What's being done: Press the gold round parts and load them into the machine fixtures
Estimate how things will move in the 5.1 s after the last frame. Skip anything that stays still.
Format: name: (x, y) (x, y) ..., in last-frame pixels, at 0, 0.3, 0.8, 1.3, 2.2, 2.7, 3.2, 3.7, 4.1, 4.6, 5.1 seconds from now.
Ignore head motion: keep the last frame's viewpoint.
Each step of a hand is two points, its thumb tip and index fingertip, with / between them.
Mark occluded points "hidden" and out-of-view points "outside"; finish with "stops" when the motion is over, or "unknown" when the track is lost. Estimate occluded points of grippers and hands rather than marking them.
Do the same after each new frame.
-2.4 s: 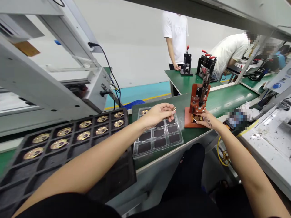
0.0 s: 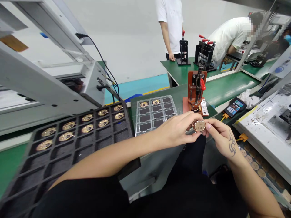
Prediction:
gold round part: (199, 126) (199, 128) (195, 132) (198, 137) (197, 141) (121, 122) (121, 122) (121, 123) (122, 123) hidden hidden
gold round part: (156, 102) (156, 102) (156, 102) (156, 102) (156, 102) (156, 102) (156, 102) (155, 102) (182, 102) outside outside
left hand: (198, 130)/(202, 123) (199, 133)/(201, 126) (195, 136)/(198, 129) (197, 144)/(200, 133) (199, 149)/(202, 137) (129, 125)/(129, 124) unknown
right hand: (205, 124)/(200, 125) (205, 126)/(199, 126) (199, 129)/(196, 128) (203, 140)/(199, 132) (202, 144)/(200, 137) (196, 149)/(194, 144) (202, 150)/(201, 147) (213, 151)/(210, 148) (234, 148)/(226, 148) (283, 161)/(286, 148) outside

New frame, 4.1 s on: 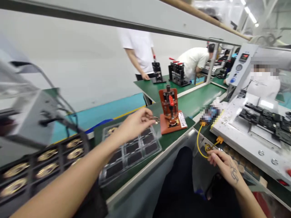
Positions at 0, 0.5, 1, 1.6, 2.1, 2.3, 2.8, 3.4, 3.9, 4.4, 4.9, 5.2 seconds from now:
gold round part: hidden outside outside outside outside (278, 117) (272, 137) (236, 168) (235, 165) (247, 171) (239, 169) (239, 171)
gold round part: (156, 120) (258, 147) outside outside outside outside outside stops
thin bronze disc: hidden hidden hidden hidden hidden hidden hidden (244, 168) (242, 174) (263, 185) (250, 179) (246, 177)
left hand: (155, 120)/(152, 119) (243, 144)/(246, 148) (287, 151)/outside outside outside (278, 123)/(276, 117) (264, 143)/(271, 134) (234, 174)/(239, 171) (235, 174)/(238, 170) (250, 180)/(248, 168) (239, 165)/(239, 164) (239, 168)/(241, 166)
right hand: (212, 153)/(207, 155) (245, 153)/(246, 141) (290, 160)/outside outside (288, 131)/(287, 128) (288, 129)/(283, 129) outside (252, 172)/(247, 168) (242, 179)/(236, 177) (266, 183)/(262, 179) (254, 178)/(253, 183) (249, 176)/(249, 184)

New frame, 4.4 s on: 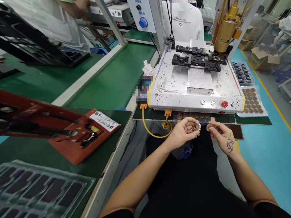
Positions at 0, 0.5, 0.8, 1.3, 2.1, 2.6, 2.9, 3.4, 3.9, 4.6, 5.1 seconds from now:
gold round part: (89, 139) (89, 139) (89, 139) (89, 139) (89, 139) (89, 139) (89, 139) (89, 139) (89, 139) (78, 137) outside
gold round part: (196, 127) (187, 133) (187, 136) (188, 137) (187, 137) (186, 136) (185, 138) (163, 134) (117, 125) (90, 127) (79, 138)
thin bronze disc: (209, 128) (200, 132) (195, 134) (189, 138) (187, 137) (186, 136) (185, 138) (157, 132) (121, 123) (93, 126) hidden
left hand: (200, 132)/(197, 123) (184, 132)/(188, 127) (185, 135)/(190, 128) (186, 138)/(191, 129) (188, 142)/(189, 126) (186, 141)/(186, 137) (186, 141)/(184, 139) (156, 136)/(156, 131) unknown
right hand: (210, 127)/(208, 124) (201, 130)/(203, 133) (197, 132)/(199, 137) (192, 135)/(196, 140) (190, 138)/(189, 135) (187, 136)/(188, 134) (186, 138)/(187, 137) (170, 140)/(161, 129) (121, 132)/(118, 120) (92, 131)/(92, 126) (86, 142)/(77, 136)

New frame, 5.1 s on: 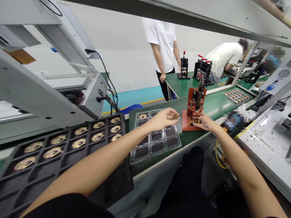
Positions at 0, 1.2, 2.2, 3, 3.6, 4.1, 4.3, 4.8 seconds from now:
gold round part: (176, 116) (176, 138) hidden (113, 164) hidden hidden hidden hidden
gold round part: (143, 116) (143, 116) (143, 116) (221, 141) outside outside outside outside
red-handled toggle press lever: (203, 75) (201, 100) stops
left hand: (179, 123)/(177, 116) (182, 138)/(185, 127) (136, 122)/(135, 124) (226, 147)/(228, 150) outside outside outside outside
right hand: (194, 125)/(193, 119) (206, 107)/(199, 103) (215, 156)/(214, 145) (230, 159)/(231, 138) outside outside outside outside

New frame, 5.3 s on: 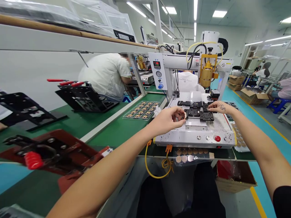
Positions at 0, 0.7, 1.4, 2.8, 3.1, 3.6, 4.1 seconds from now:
gold round part: (181, 115) (175, 148) (185, 164) (182, 170) (182, 172) (185, 173) (185, 171)
gold round part: (209, 107) (203, 107) stops
thin bronze disc: hidden hidden hidden (198, 171) (192, 173) (188, 174) (188, 171)
left hand: (184, 121)/(184, 116) (180, 154)/(180, 145) (188, 172)/(190, 165) (182, 170)/(188, 163) (183, 172)/(189, 163) (184, 174)/(190, 164) (187, 178)/(190, 166)
right hand: (208, 111)/(208, 110) (229, 132)/(233, 131) (192, 160)/(189, 158) (199, 168)/(202, 174) (193, 171)/(197, 176) (190, 171)/(195, 177) (190, 172)/(194, 173)

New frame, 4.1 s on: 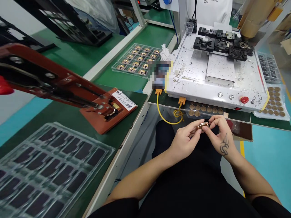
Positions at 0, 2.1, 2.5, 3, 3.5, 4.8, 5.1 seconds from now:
gold round part: (110, 113) (110, 113) (103, 110) (4, 143) outside hidden hidden
gold round part: (203, 125) (137, 97) (114, 100) (105, 109) (108, 112) stops
thin bronze disc: hidden hidden hidden (11, 141) outside (18, 186) hidden
thin bronze disc: (203, 125) (140, 96) (117, 99) hidden hidden hidden hidden
red-handled toggle press lever: (5, 86) (5, 86) (5, 86) (5, 86) hidden outside outside
left hand: (202, 130)/(205, 121) outside (113, 112)/(112, 107) (33, 145)/(29, 136) outside outside/(9, 183) outside
right hand: (205, 126)/(209, 128) (140, 103)/(137, 93) (116, 104)/(115, 99) (110, 116)/(102, 110) unknown

